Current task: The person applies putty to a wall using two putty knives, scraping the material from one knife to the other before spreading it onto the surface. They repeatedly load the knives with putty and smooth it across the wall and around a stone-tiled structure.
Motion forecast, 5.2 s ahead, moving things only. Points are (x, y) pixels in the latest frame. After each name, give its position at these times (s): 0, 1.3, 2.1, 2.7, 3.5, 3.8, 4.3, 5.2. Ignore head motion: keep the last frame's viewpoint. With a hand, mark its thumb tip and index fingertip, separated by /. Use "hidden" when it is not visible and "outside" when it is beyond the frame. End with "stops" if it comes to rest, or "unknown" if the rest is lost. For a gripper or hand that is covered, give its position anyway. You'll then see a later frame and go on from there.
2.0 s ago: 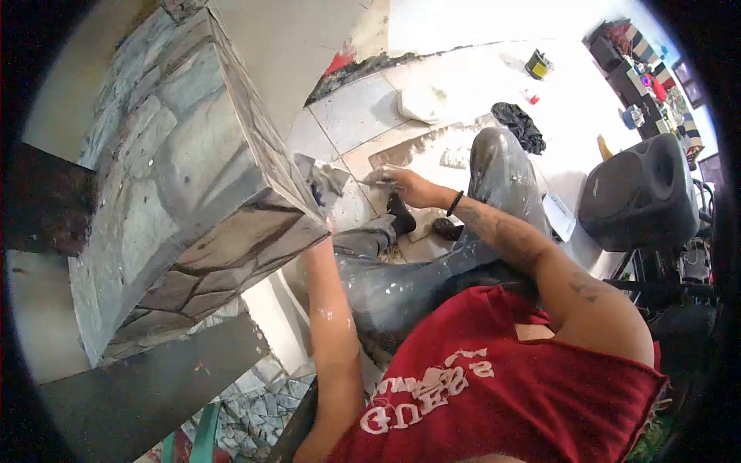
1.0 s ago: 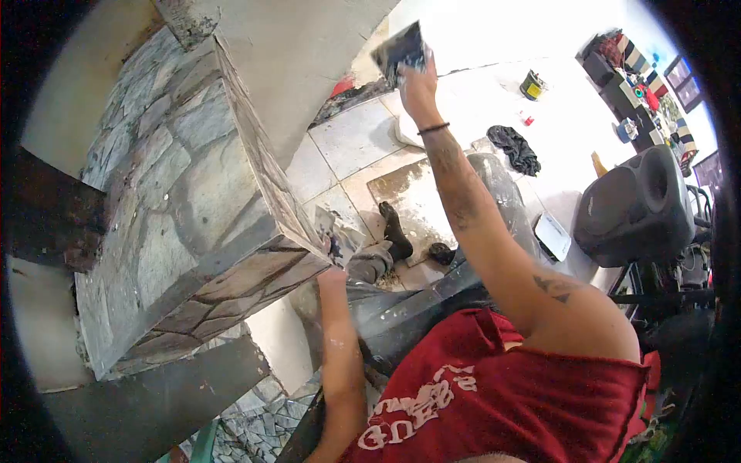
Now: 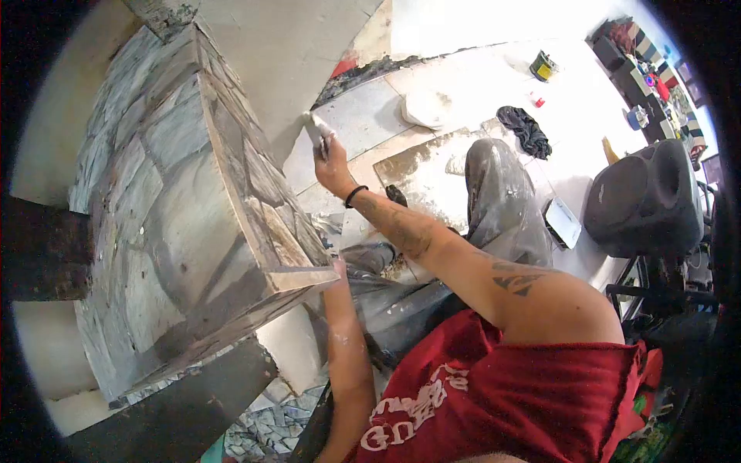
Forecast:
dark steel putty knife: (317, 133) (391, 210) outside (301, 92) (392, 201) (408, 214) (396, 223) outside
putty-covered steel putty knife: (326, 231) (349, 226) (359, 250) (355, 238) (348, 219) (342, 220) (333, 210) (365, 232)
left hand: (311, 239)/(310, 231) (344, 230)/(335, 220) (340, 240)/(340, 229) (331, 243)/(331, 233) (339, 221)/(334, 208) (335, 217)/(326, 204) (319, 214)/(313, 206) (330, 236)/(331, 226)
right hand: (318, 148)/(320, 127) (411, 223)/(397, 200) (411, 20)/outside (306, 111)/(295, 80) (405, 217)/(387, 192) (432, 219)/(399, 204) (417, 236)/(387, 225) (407, 17)/outside

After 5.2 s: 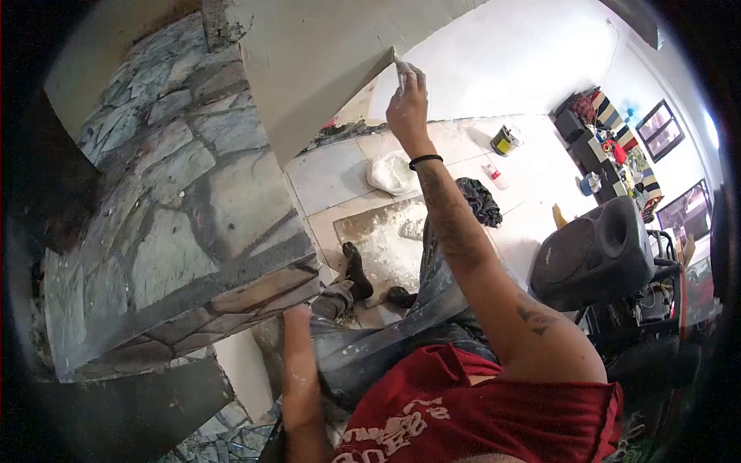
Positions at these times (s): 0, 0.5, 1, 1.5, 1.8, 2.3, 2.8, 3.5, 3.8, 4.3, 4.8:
dark steel putty knife: (401, 72) (358, 97) (396, 79) (347, 112) (325, 140) (366, 231) (378, 238) (367, 186) (365, 168) (333, 139) (317, 158)
putty-covered steel putty knife: (325, 278) (321, 275) (316, 273) (312, 270) (312, 270) (318, 247) (318, 254) (301, 266) (308, 265) (310, 269) (307, 273)
right hand: (402, 88)/(400, 63) (353, 117)/(358, 86) (387, 98)/(398, 66) (341, 129)/(345, 98) (316, 157)/(314, 131) (373, 242)/(366, 212) (400, 255)/(372, 237) (381, 193)/(370, 187) (368, 174)/(365, 149) (334, 156)/(329, 131) (307, 172)/(302, 151)

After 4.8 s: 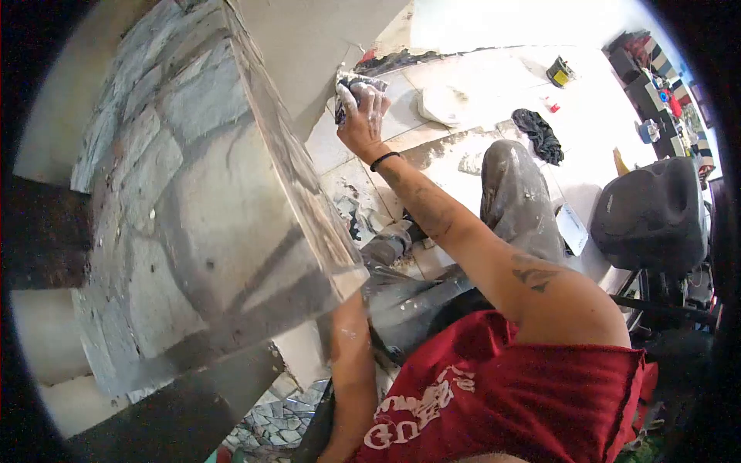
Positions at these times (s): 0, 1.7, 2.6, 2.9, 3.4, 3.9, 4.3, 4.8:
dark steel putty knife: (357, 94) (592, 219) (648, 308) (654, 314) (630, 248) (563, 150) (558, 143) (553, 200)
putty-covered steel putty knife: (359, 220) (369, 225) (437, 245) (463, 228) (491, 233) (500, 223) (507, 135) (494, 238)
left hand: (340, 225)/(333, 217) (364, 230)/(364, 220) (431, 247)/(430, 241) (458, 233)/(449, 219) (489, 236)/(477, 219) (501, 222)/(487, 199) (510, 136)/(500, 122) (492, 236)/(475, 219)
right hand: (347, 111)/(337, 88) (586, 186)/(572, 170) (567, 260)/(566, 258) (566, 261)/(565, 260) (590, 243)/(588, 240) (571, 169)/(567, 166) (567, 153)/(557, 146) (557, 223)/(556, 189)

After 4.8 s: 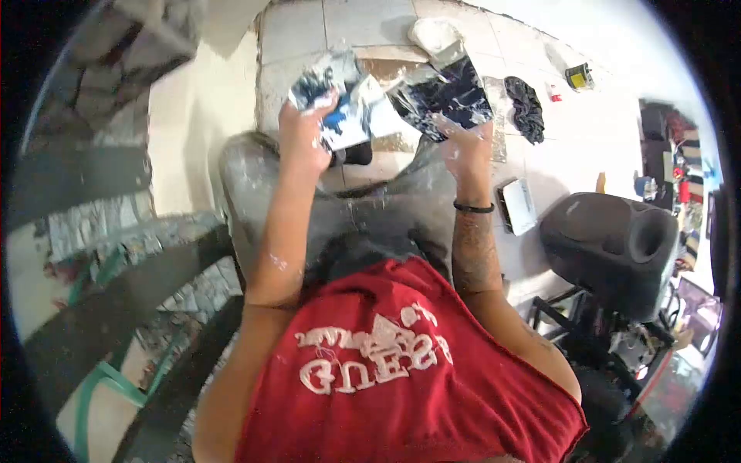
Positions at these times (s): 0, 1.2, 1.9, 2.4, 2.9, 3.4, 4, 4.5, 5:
dark steel putty knife: (442, 98) (323, 122) (315, 31) (343, 62) (329, 62) outside outside outside outside
putty-covered steel putty knife: (344, 102) (267, 93) (260, 114) (289, 56) (274, 54) (280, 74) (280, 73) (268, 82) (270, 85)
left hand: (338, 97)/(329, 79) (260, 92)/(254, 80) (239, 111)/(242, 98) (275, 51)/(279, 42) (274, 52)/(270, 43) (264, 71)/(266, 61) (265, 72)/(270, 62) (258, 90)/(256, 82) (260, 91)/(256, 83)
right hand: (438, 121)/(452, 91) (359, 138)/(321, 116) (336, 39)/(339, 11) (368, 85)/(339, 56) (337, 91)/(307, 61) (394, 8)/(380, 9) outside outside outside

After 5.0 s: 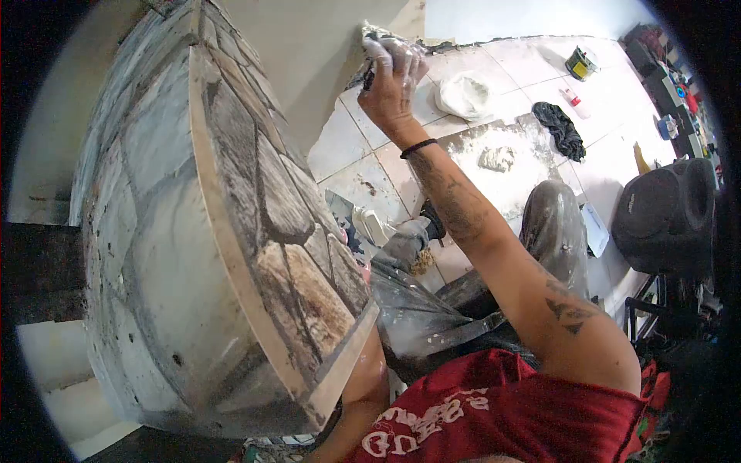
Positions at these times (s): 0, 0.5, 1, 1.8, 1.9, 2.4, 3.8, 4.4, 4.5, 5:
dark steel putty knife: (388, 53) (353, 119) (392, 54) (384, 88) (396, 58) (344, 124) (369, 174) (422, 204) (419, 203) (423, 72)
putty-covered steel putty knife: (357, 227) (354, 236) (358, 233) (359, 236) (360, 236) (355, 238) (375, 227) (383, 209) (383, 210) (374, 222)
left hand: (349, 237)/(340, 228) (330, 237)/(335, 225) (332, 238)/(336, 225) (331, 239)/(335, 227) (332, 239)/(336, 226) (329, 239)/(335, 230) (341, 233)/(340, 222) (370, 212)/(363, 193) (373, 212)/(364, 193) (360, 223)/(366, 209)
right hand: (372, 73)/(368, 44) (341, 139)/(330, 119) (374, 71)/(374, 46) (368, 102)/(366, 82) (382, 75)/(378, 51) (330, 144)/(320, 126) (383, 185)/(370, 158) (443, 218)/(418, 185) (444, 220)/(417, 192) (420, 90)/(426, 67)

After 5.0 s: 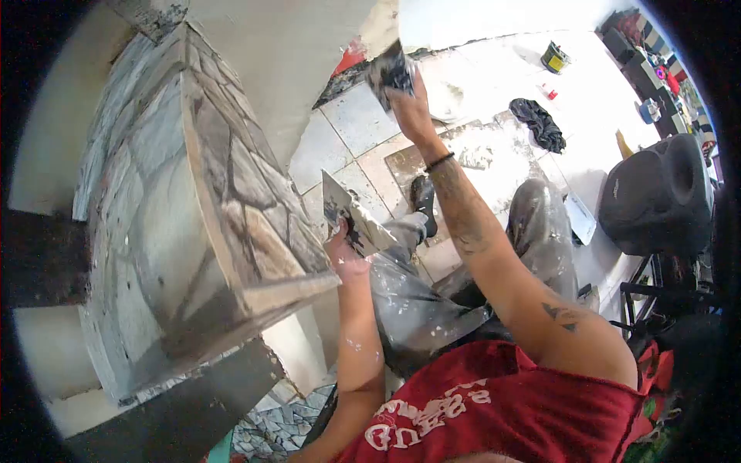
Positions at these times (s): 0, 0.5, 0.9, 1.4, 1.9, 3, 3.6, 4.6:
dark steel putty knife: (391, 75) (360, 68) (344, 92) (328, 121) (317, 149) (313, 158) (418, 180) (441, 202)
putty-covered steel putty knife: (353, 218) (355, 220) (354, 220) (350, 221) (352, 223) (354, 223) (358, 211) (394, 209)
left hand: (341, 219)/(345, 206) (337, 225)/(339, 214) (334, 225)/(338, 214) (334, 225)/(337, 213) (333, 227)/(337, 215) (337, 224)/(337, 213) (353, 211)/(344, 197) (385, 213)/(381, 200)
right hand: (389, 92)/(394, 70) (345, 76)/(358, 57) (335, 104)/(344, 74) (324, 132)/(327, 104) (317, 163)/(312, 136) (310, 174)/(313, 144) (433, 205)/(426, 172) (461, 222)/(440, 192)

